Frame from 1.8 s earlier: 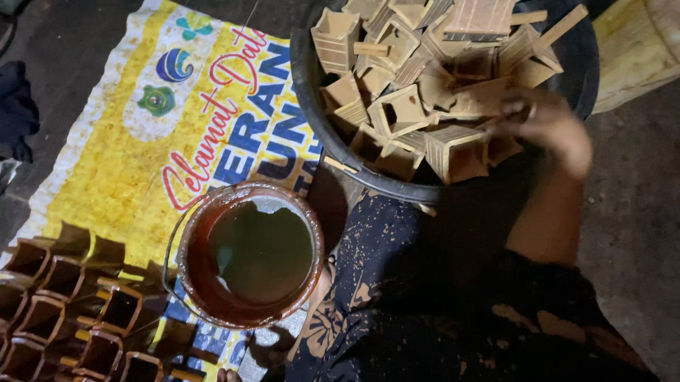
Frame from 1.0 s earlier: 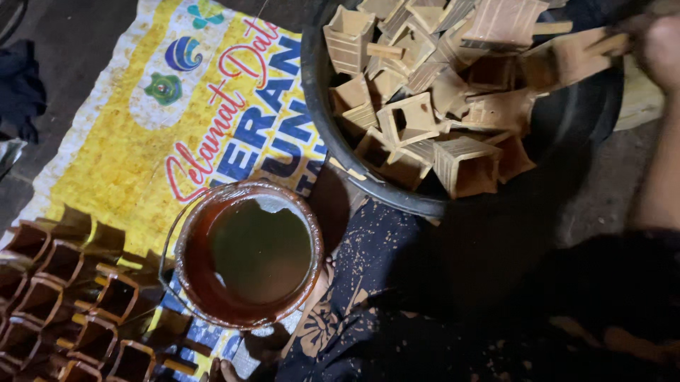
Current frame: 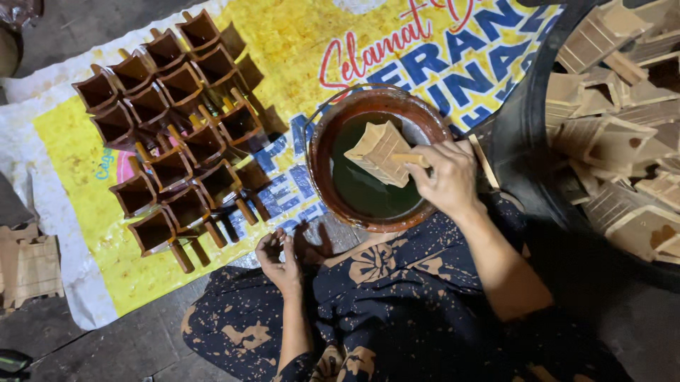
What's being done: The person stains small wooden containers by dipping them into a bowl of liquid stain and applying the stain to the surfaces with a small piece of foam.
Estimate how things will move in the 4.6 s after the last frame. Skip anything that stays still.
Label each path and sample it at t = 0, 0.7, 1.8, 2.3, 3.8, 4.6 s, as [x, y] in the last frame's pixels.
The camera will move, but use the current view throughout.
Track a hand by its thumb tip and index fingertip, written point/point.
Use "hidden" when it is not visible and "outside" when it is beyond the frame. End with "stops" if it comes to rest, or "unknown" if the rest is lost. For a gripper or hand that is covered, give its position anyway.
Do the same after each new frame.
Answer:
small square wooden container with handle: [379, 153] [373, 162] [388, 129] [390, 139] [389, 138] [401, 117]
left hand: [288, 236]/[270, 235] [290, 234]/[272, 233] [364, 144]/[345, 150] [375, 146]/[334, 148] [382, 151]/[332, 141] [393, 144]/[332, 126]
right hand: [410, 164]/[412, 158] [387, 166]/[392, 165] [417, 170]/[426, 167] [399, 190]/[412, 180] [422, 129]/[412, 110] [432, 109]/[416, 90]

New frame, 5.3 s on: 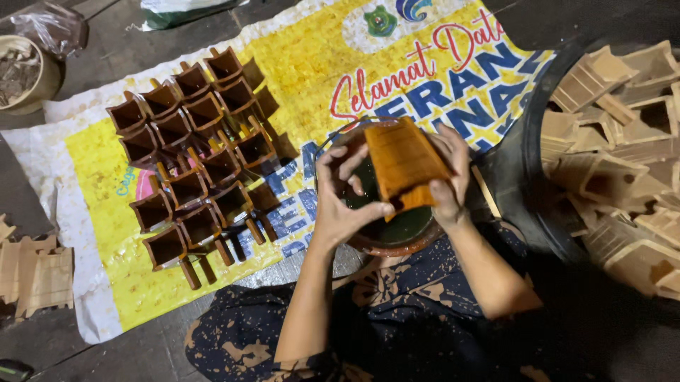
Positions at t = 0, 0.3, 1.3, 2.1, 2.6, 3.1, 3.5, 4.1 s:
small square wooden container with handle: [404, 162] [389, 175] [390, 177] [387, 184] stops
left hand: [394, 206]/[344, 149] [378, 185]/[346, 166] [379, 195]/[344, 166] [375, 201]/[339, 169] [370, 192]/[339, 173] [372, 198]/[336, 167] [371, 194]/[338, 168] [371, 197]/[339, 172]
right hand: [427, 184]/[440, 126] [398, 156]/[405, 141] [406, 172]/[411, 146] [406, 177]/[410, 149] [395, 170]/[405, 147] [403, 176]/[411, 143] [399, 170]/[404, 143] [400, 175]/[408, 148]

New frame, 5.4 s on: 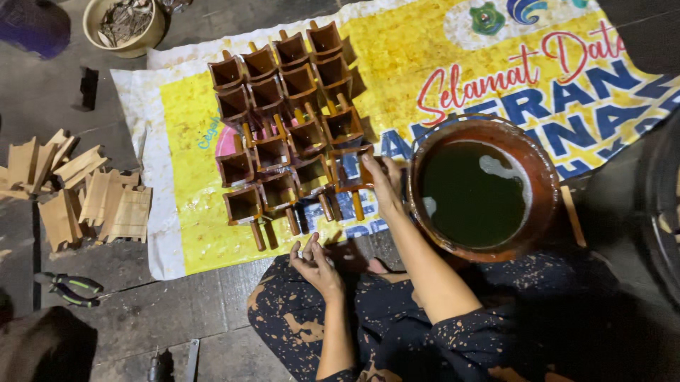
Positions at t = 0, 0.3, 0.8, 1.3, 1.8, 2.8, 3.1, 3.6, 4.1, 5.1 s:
right hand: [367, 157]/[372, 162] [371, 160]/[374, 169] [358, 153]/[367, 163] [357, 153]/[366, 161] [357, 163]/[368, 146] [315, 186]/[316, 174] [324, 191]/[327, 186] [334, 187]/[334, 190] [325, 189]/[332, 188] outside

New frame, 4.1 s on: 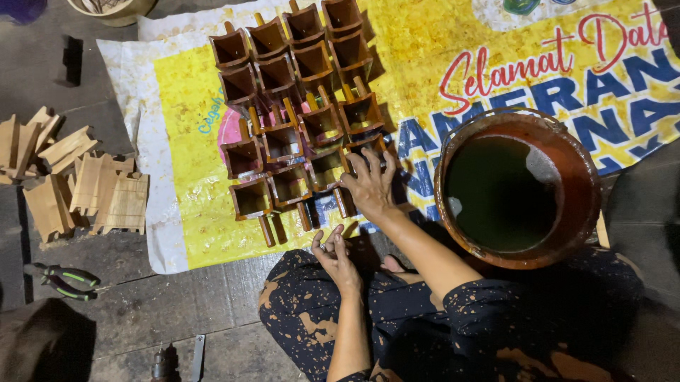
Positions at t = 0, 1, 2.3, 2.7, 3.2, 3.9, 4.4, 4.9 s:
small square wooden container with handle: hidden outside outside outside outside [569, 190] [487, 188] [483, 187]
right hand: [340, 184]/[348, 183] outside outside outside outside [635, 194]/[660, 181] [505, 191]/[518, 177] [483, 195]/[493, 183]

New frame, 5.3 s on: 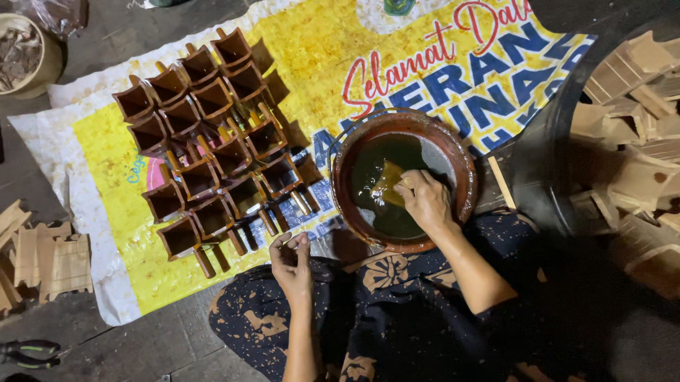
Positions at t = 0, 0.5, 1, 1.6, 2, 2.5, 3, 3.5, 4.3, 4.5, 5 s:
small square wooden container with handle: [391, 184] [395, 168] [386, 157] [390, 163] [394, 171] [392, 172] [394, 154] [415, 139] [402, 169] [408, 171] [401, 172]
left hand: [305, 237]/[291, 234] [364, 190]/[342, 183] [377, 165]/[344, 172] [392, 171]/[343, 164] [408, 181]/[365, 169] [402, 181]/[356, 170] [391, 171]/[344, 160] [411, 170]/[346, 145] [396, 185]/[358, 159] [399, 204]/[356, 162] [393, 181]/[358, 161]
right hand: [398, 189]/[403, 178] [427, 194]/[432, 186] [429, 201]/[437, 193] [420, 202]/[422, 189] [436, 189]/[437, 181] [443, 172]/[442, 163] [417, 141]/[410, 124] [452, 139]/[426, 100] [419, 163]/[422, 139] [438, 181]/[445, 129] [418, 156]/[420, 137]

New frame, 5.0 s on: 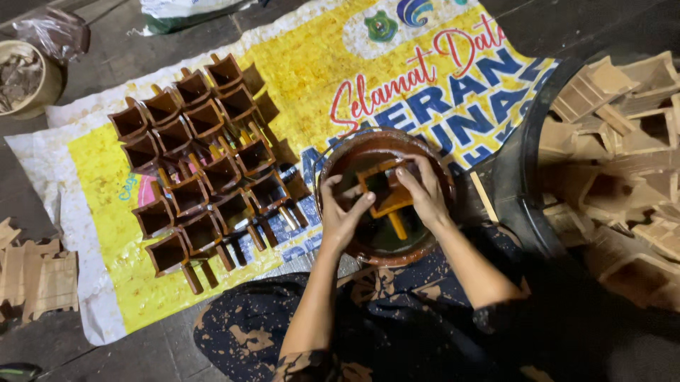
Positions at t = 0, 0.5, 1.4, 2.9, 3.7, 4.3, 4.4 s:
small square wooden container with handle: [386, 188] [385, 190] [390, 186] [398, 186] [405, 188] [393, 186] [401, 193]
left hand: [375, 196]/[343, 177] [377, 203]/[339, 179] [383, 207]/[345, 175] [387, 207]/[342, 139] [390, 203]/[351, 169] [383, 197]/[354, 184] [386, 210]/[353, 178]
right hand: [398, 172]/[402, 155] [403, 178]/[407, 157] [412, 186]/[418, 155] [396, 211]/[401, 139] [421, 171]/[437, 147] [409, 180]/[425, 170] [415, 191]/[428, 155]

